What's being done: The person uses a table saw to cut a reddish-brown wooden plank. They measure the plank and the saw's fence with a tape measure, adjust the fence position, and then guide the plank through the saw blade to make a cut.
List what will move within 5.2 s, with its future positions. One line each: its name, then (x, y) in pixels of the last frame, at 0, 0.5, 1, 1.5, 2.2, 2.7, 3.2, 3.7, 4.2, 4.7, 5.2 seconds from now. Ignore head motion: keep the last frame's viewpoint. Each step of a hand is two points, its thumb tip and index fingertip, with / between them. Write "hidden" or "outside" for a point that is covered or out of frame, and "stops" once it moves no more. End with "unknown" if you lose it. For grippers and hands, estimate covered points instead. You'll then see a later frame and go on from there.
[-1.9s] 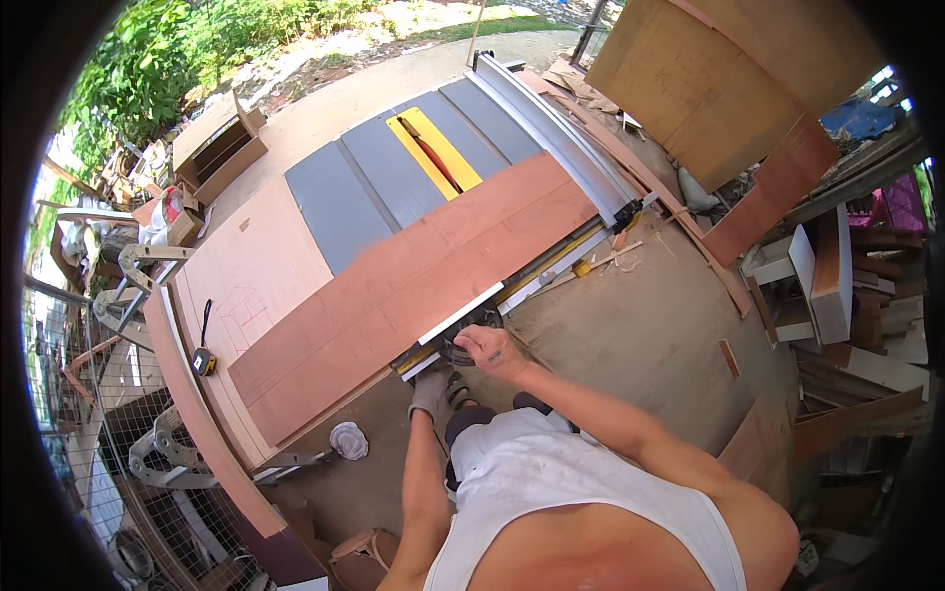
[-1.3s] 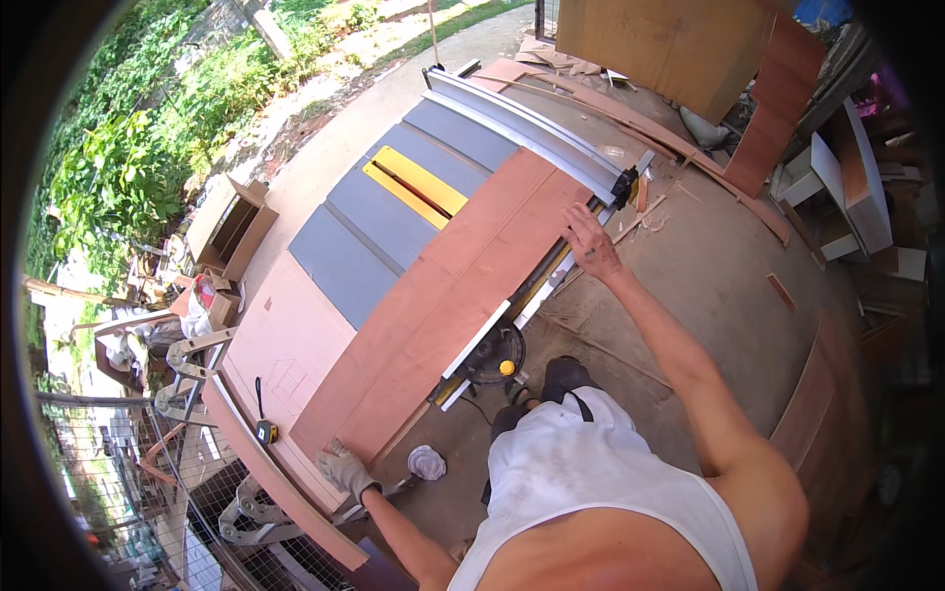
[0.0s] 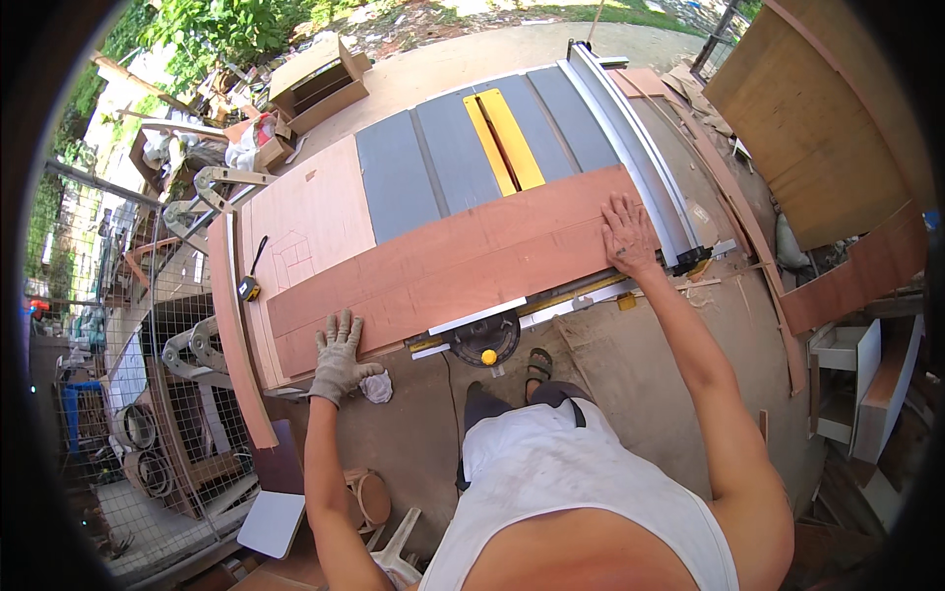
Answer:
left hand: (379, 372)/(354, 320) (399, 352)/(374, 304) (400, 352)/(374, 304) (405, 355)/(379, 301) (407, 352)/(380, 297) (405, 345)/(378, 293) (404, 341)/(379, 288) (422, 344)/(400, 297) (500, 353)/(490, 327) (492, 345)/(476, 311) (489, 341)/(474, 307)

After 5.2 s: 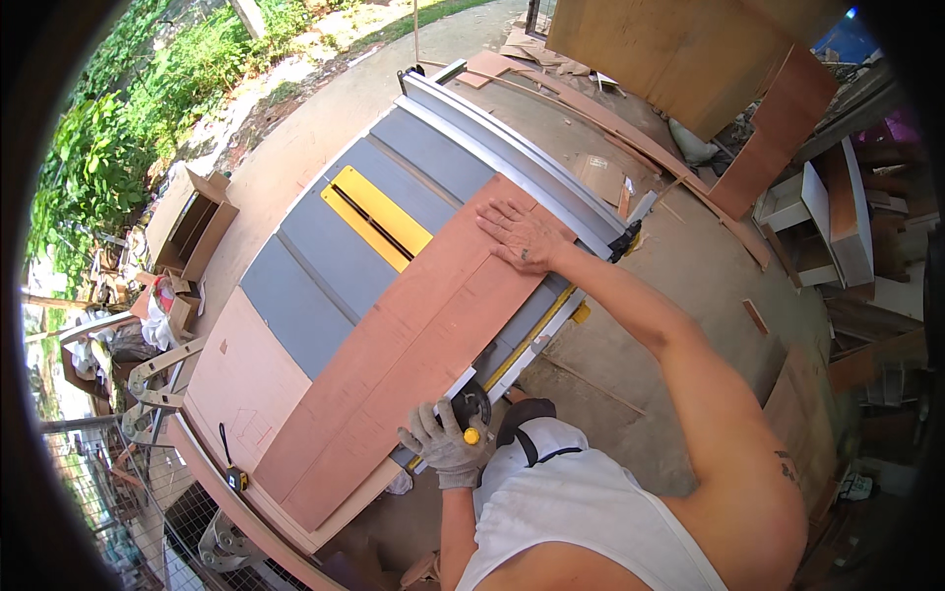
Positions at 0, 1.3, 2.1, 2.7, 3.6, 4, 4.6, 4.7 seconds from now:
long reddish-brown wooden plank: (406, 343) (386, 349) (395, 326) (400, 319) (391, 314) (383, 337) (379, 331) (378, 331)
black miter gauge with yellow knob: (462, 409) (455, 403) (446, 392) (444, 388) (428, 400) (439, 389) (434, 381) (434, 379)
left hand: (475, 419)/(444, 398) (466, 412)/(440, 392) (454, 406)/(424, 382) (448, 404)/(415, 382) (436, 411)/(406, 387) (452, 400)/(423, 376) (447, 394)/(418, 366) (446, 392)/(417, 364)
right hand: (495, 247)/(482, 217) (497, 235)/(484, 214) (483, 230)/(469, 209) (474, 232)/(459, 210) (467, 235)/(453, 213) (481, 222)/(468, 202) (477, 212)/(464, 193) unknown

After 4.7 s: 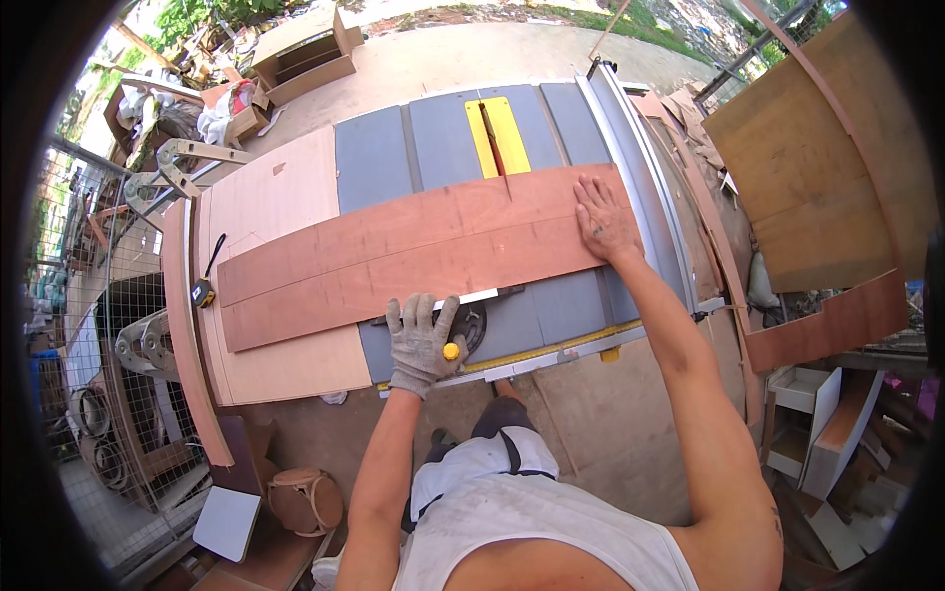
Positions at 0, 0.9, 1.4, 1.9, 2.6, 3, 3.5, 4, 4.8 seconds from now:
long reddish-brown wooden plank: (425, 248) (417, 239) (416, 235) (415, 231) (414, 223) (413, 220) (413, 215) (413, 212) (410, 207)
black miter gauge with yellow knob: (456, 322) (454, 308) (453, 301) (453, 297) (451, 287) (451, 283) (450, 277) (449, 274) (448, 269)
left hand: (456, 341)/(450, 299) (455, 326)/(449, 283) (452, 321)/(448, 277) (453, 316)/(448, 273) (451, 308)/(446, 262) (451, 304)/(447, 258) (450, 297)/(445, 252) unknown

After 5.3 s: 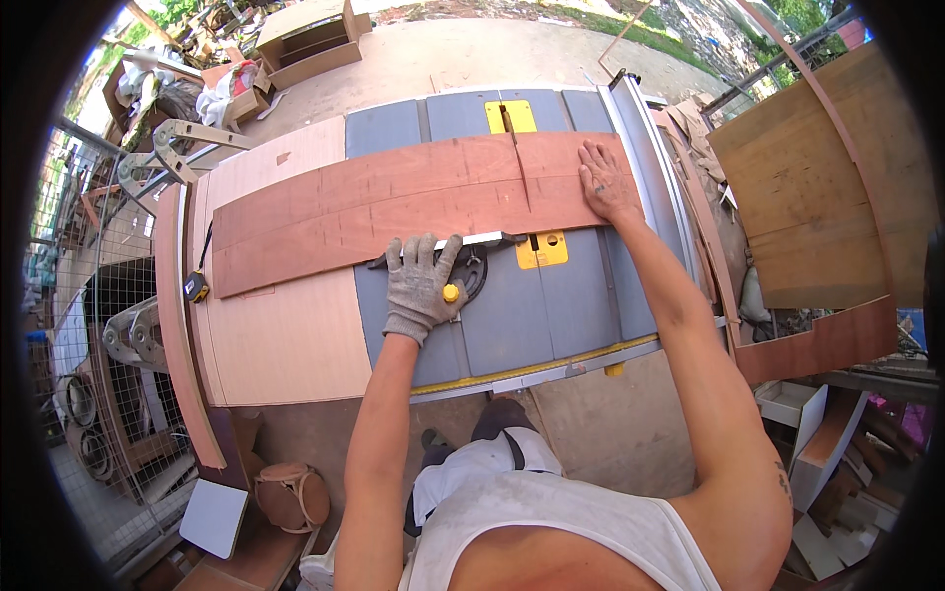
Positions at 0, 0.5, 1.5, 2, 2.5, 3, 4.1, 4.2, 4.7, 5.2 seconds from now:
long reddish-brown wooden plank: (416, 199) (412, 197) (388, 194) (374, 193) (373, 188) (369, 190) (362, 196) (361, 198) (365, 193) (347, 197)
short reddish-brown wood offcut: hidden hidden hidden (570, 169) (571, 168) (558, 130) (555, 112) (552, 112) hidden hidden
black miter gauge with yellow knob: (456, 266) (456, 262) (456, 253) (454, 249) (455, 244) (451, 249) stops

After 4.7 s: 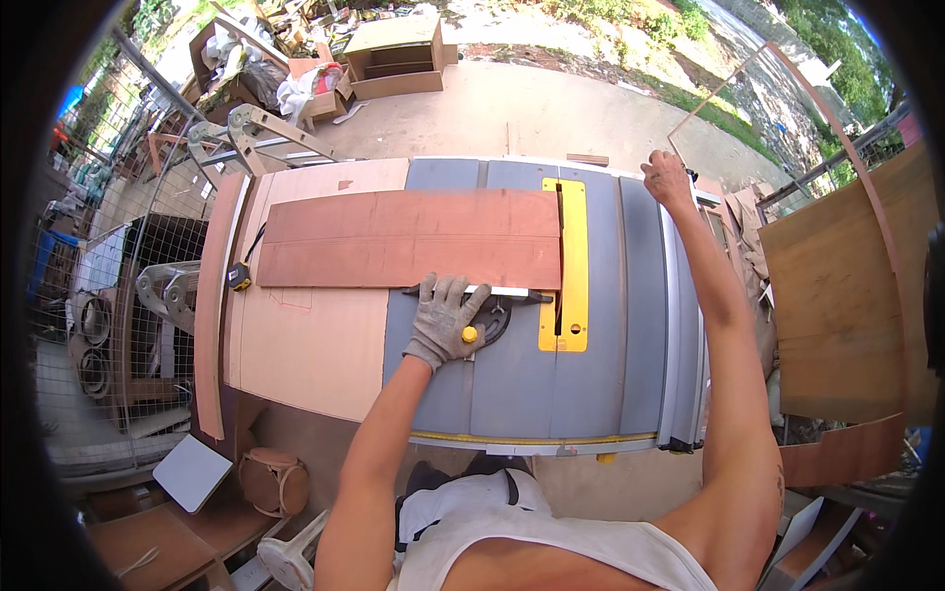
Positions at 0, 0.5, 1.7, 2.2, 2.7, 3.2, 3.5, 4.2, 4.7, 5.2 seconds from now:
black miter gauge with yellow knob: (478, 313) (475, 315) (477, 357) (464, 359) (464, 359) (464, 359) (464, 359) (464, 359) (464, 359) (470, 409)
left hand: (477, 330)/(483, 288) (481, 333)/(486, 292) (481, 377)/(483, 332) (431, 433)/(429, 426) (483, 383)/(482, 373) (481, 355)/(489, 344) (415, 409)/(415, 406) (293, 324)/(277, 300) (352, 301)/(347, 273) (395, 326)/(399, 303)
right hand: (642, 167)/(652, 159) (686, 240)/(682, 214) outside (522, 497)/(517, 487) (557, 493)/(553, 473) (555, 483)/(549, 469) (444, 535)/(412, 505) (315, 494)/(294, 453) (450, 370)/(455, 358) (462, 429)/(457, 420)

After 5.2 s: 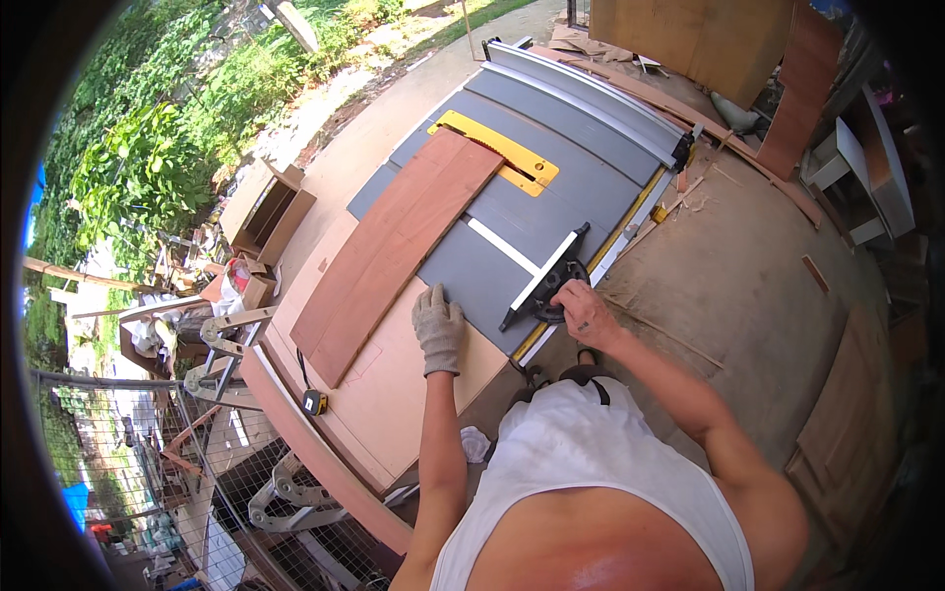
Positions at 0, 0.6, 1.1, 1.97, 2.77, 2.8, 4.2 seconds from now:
black miter gauge with yellow knob: (555, 287) (585, 301) (611, 323) (651, 342) (641, 359) (640, 360) (616, 375)
left hand: (452, 304)/(438, 287) (461, 301)/(449, 287) (469, 322)/(458, 307) (462, 396)/(440, 382) (460, 409)/(439, 393) (460, 409)/(439, 393) (343, 389)/(322, 378)
right hand: (567, 305)/(556, 302) (589, 301)/(590, 283) (624, 321)/(623, 309) (668, 332)/(665, 325) (662, 349)/(657, 344) (662, 348)/(657, 343) (633, 376)/(617, 368)

